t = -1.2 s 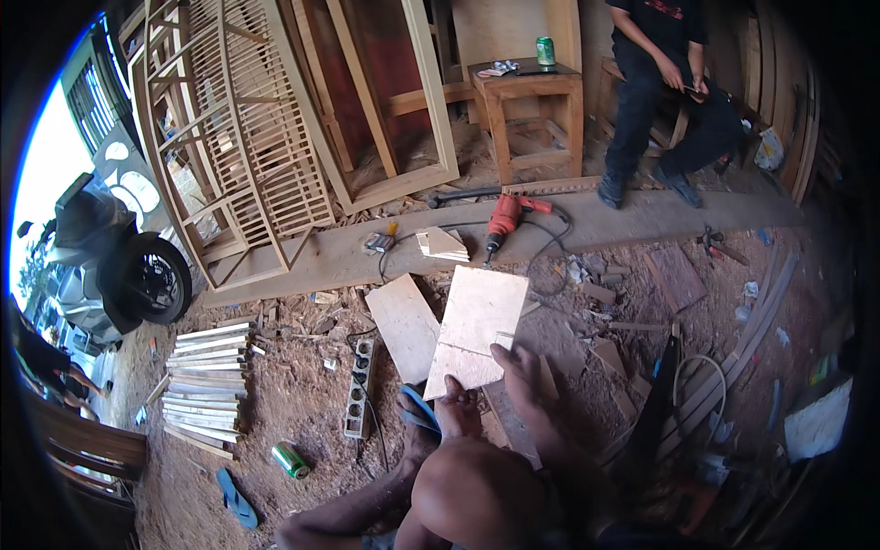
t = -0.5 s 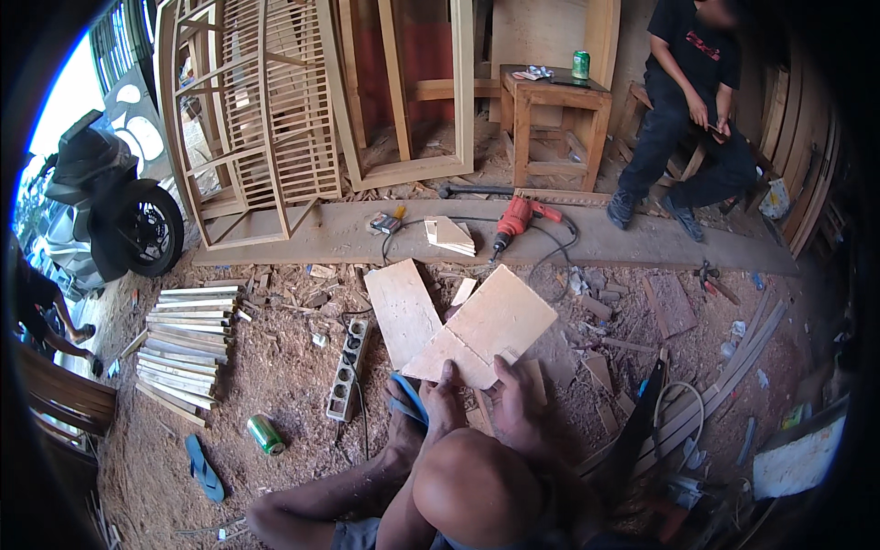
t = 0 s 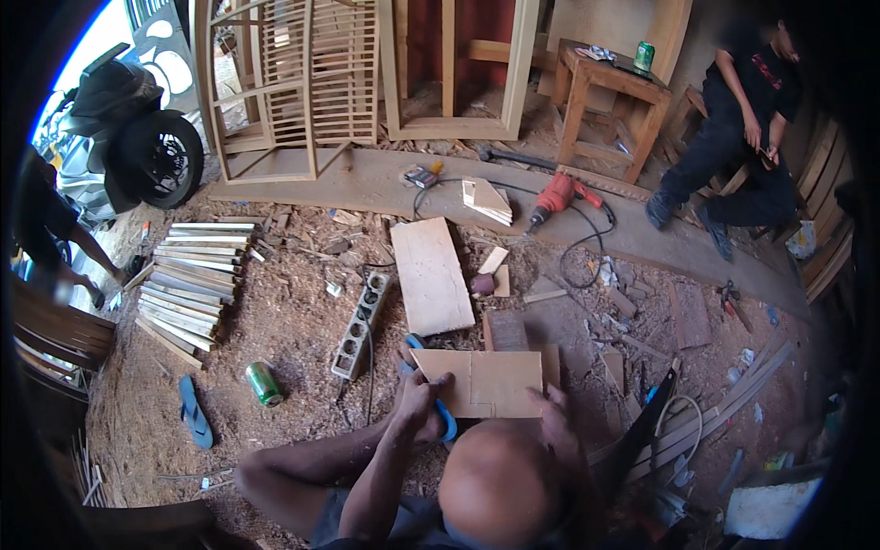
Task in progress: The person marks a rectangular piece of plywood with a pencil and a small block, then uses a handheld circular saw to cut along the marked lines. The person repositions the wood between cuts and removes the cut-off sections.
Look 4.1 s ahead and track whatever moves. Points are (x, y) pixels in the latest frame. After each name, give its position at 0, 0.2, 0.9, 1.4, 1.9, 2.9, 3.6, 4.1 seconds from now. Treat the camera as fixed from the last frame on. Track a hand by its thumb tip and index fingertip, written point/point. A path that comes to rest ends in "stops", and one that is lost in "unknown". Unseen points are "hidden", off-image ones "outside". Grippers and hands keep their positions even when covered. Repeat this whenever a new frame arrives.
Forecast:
plywood board with one slanted end and pencil marks: (484, 384) (508, 381) (509, 377) (512, 371) (510, 371) stops
small trapezoid plywood template block: (491, 197) (491, 197) (485, 195) (599, 290) (578, 374) (534, 350) stops
left hand: (448, 374)/(449, 368) (479, 373)/(472, 367) (479, 364)/(472, 357) (483, 357)/(476, 350) stops
right hand: (530, 390)/(526, 379) (549, 389)/(548, 382) (492, 213)/(494, 201) (620, 309)/(623, 289) (601, 381)/(608, 381) (538, 402)/(543, 340) (532, 402)/(529, 345) (541, 403)/(534, 347)

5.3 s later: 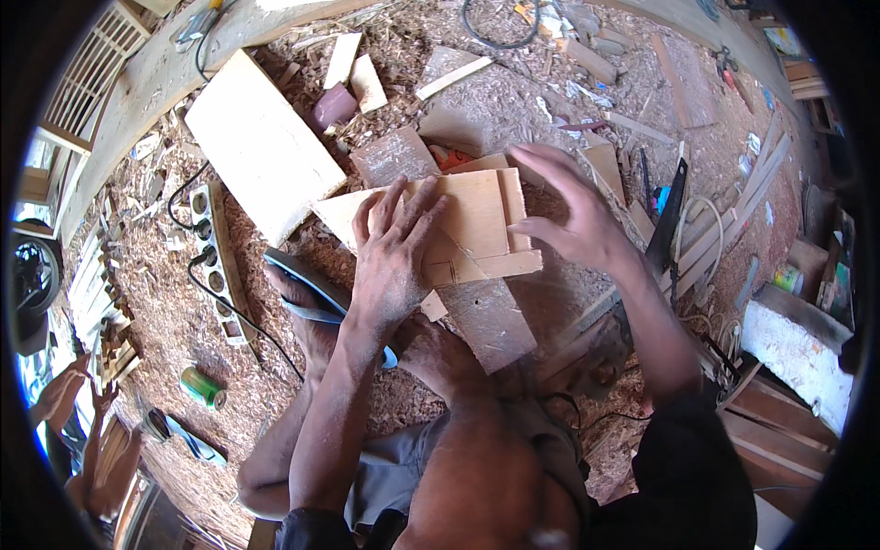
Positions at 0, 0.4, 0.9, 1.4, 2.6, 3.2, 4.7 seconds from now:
left hand: (421, 256)/(443, 198) (413, 241)/(433, 194) (384, 213)/(401, 155) (400, 203)/(402, 159) (405, 197)/(398, 172) (413, 196)/(403, 165) (381, 224)/(384, 219)
right hand: (511, 236)/(517, 150) (521, 276)/(527, 240) (522, 275)/(526, 241) (522, 274)/(523, 243) (526, 273)/(533, 247) (524, 275)/(531, 249) (508, 212)/(499, 198)

